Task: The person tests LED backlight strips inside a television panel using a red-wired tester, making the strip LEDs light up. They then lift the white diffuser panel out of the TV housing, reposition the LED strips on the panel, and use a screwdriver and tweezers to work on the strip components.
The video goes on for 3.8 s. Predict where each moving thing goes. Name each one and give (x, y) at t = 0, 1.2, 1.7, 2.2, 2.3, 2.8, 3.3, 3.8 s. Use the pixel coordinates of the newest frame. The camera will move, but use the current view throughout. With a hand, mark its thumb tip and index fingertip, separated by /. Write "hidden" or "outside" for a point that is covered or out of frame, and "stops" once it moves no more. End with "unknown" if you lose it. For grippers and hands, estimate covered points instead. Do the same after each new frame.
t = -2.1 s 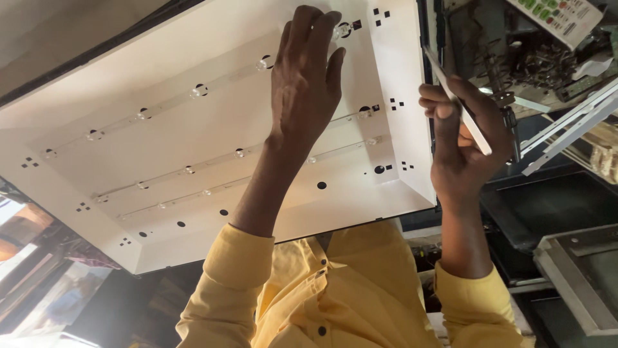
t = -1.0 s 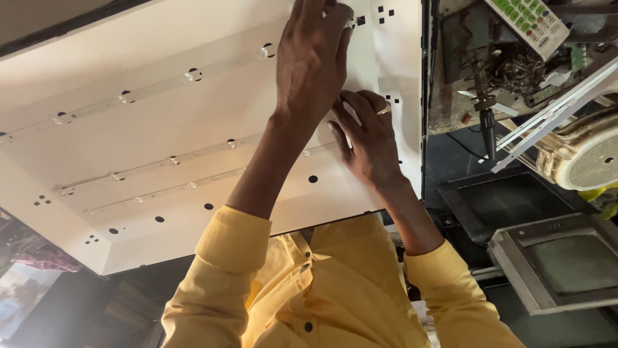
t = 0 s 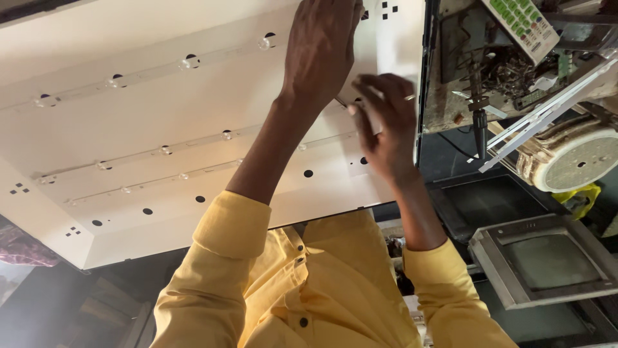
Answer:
right hand: (352, 103)/(355, 82) (378, 32)/(370, 27) (376, 31)/(375, 32) (420, 65)/(416, 65) (414, 93)/(412, 95) (373, 191)/(377, 188) (359, 250)/(362, 242) (358, 271)/(358, 262)

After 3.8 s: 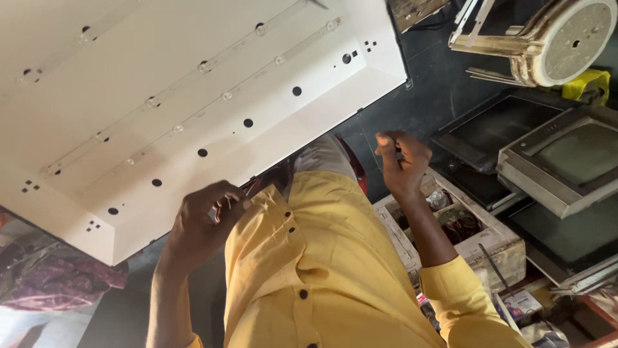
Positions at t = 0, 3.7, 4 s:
right hand: (382, 136)/(380, 136) outside outside

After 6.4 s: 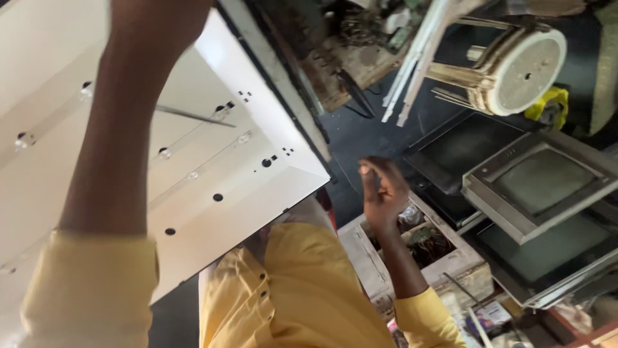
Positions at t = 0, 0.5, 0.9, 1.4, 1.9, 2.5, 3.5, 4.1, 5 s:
yellow-handled screwdriver: hidden hidden (233, 239) (258, 245) (275, 277) (213, 270) (216, 203) (145, 237) (154, 229)
LED backlight strip: (164, 153) (164, 153) (164, 153) (164, 153) (164, 153) (164, 153) (164, 153) (164, 153) (106, 182)
small black screw: hidden hidden hidden hidden (197, 288) hidden hidden (100, 227) (113, 210)
right hand: (366, 168)/(364, 160) (315, 230)/(313, 225) (242, 254)/(240, 243) (262, 255)/(263, 241) (298, 299)/(301, 272) (236, 294)/(240, 268) (189, 217)/(183, 204) (122, 235)/(122, 225) (133, 223)/(135, 212)

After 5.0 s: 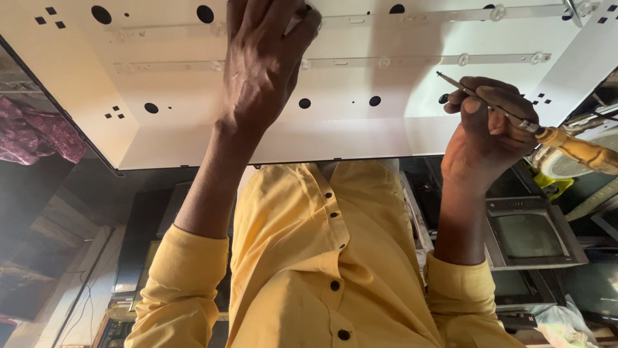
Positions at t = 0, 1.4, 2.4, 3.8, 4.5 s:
yellow-handled screwdriver: (541, 132) (527, 133) outside outside outside
LED backlight strip: (348, 20) (348, 14) outside outside outside
small black screw: (439, 73) (434, 74) (578, 33) hidden hidden
left hand: (298, 38)/(309, 21) (296, 25)/(303, 14) (491, 20)/(506, 2) (528, 6)/(542, 2) (512, 5)/outside
right hand: (470, 104)/(486, 95) (456, 106)/(473, 92) (587, 68)/(607, 58) (582, 46)/(600, 38) (590, 24)/(607, 14)

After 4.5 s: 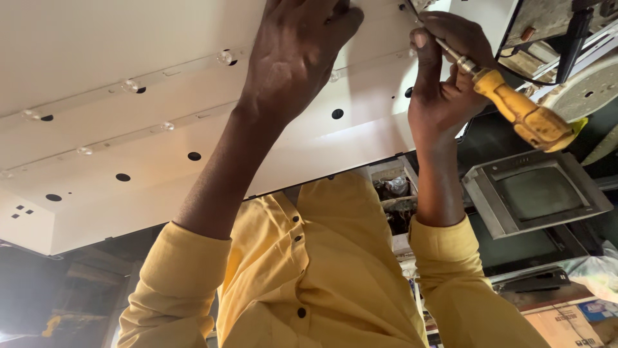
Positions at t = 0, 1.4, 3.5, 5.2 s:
yellow-handled screwdriver: (481, 77) (484, 58) outside outside
LED backlight strip: (227, 58) (191, 55) stops
left hand: (335, 33)/(346, 23) (335, 37)/(337, 25) outside outside
right hand: (420, 33)/(429, 21) (431, 19)/(451, 19) outside outside

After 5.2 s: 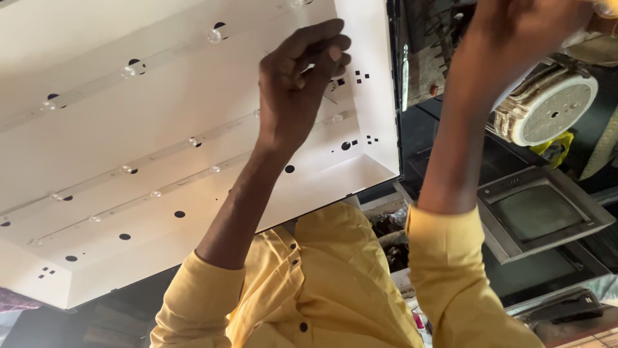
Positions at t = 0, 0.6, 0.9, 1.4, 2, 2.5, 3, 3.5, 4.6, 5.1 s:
yellow-handled screwdriver: (601, 8) (466, 103) (455, 105) (439, 106) (420, 106) (415, 96) (383, 110) (414, 72) (428, 41) (431, 41)
small black screw: hidden hidden (347, 64) hidden hidden hidden hidden (301, 26) outside outside
left hand: (335, 53)/(335, 24) (348, 70)/(352, 49) (337, 74)/(344, 58) (303, 56)/(317, 72) (296, 61)/(322, 64) (290, 54)/(319, 72) (270, 60)/(302, 76) (219, 42)/(204, 26) (217, 38)/(208, 37) (222, 39)/(213, 40)
right hand: outside (403, 81)/(416, 67) (395, 86)/(402, 73) (373, 87)/(382, 73) (356, 84)/(368, 68) (350, 79)/(362, 64) (318, 89)/(335, 71) (350, 49)/(367, 31) (362, 21)/(378, 5) (367, 18)/(383, 2)

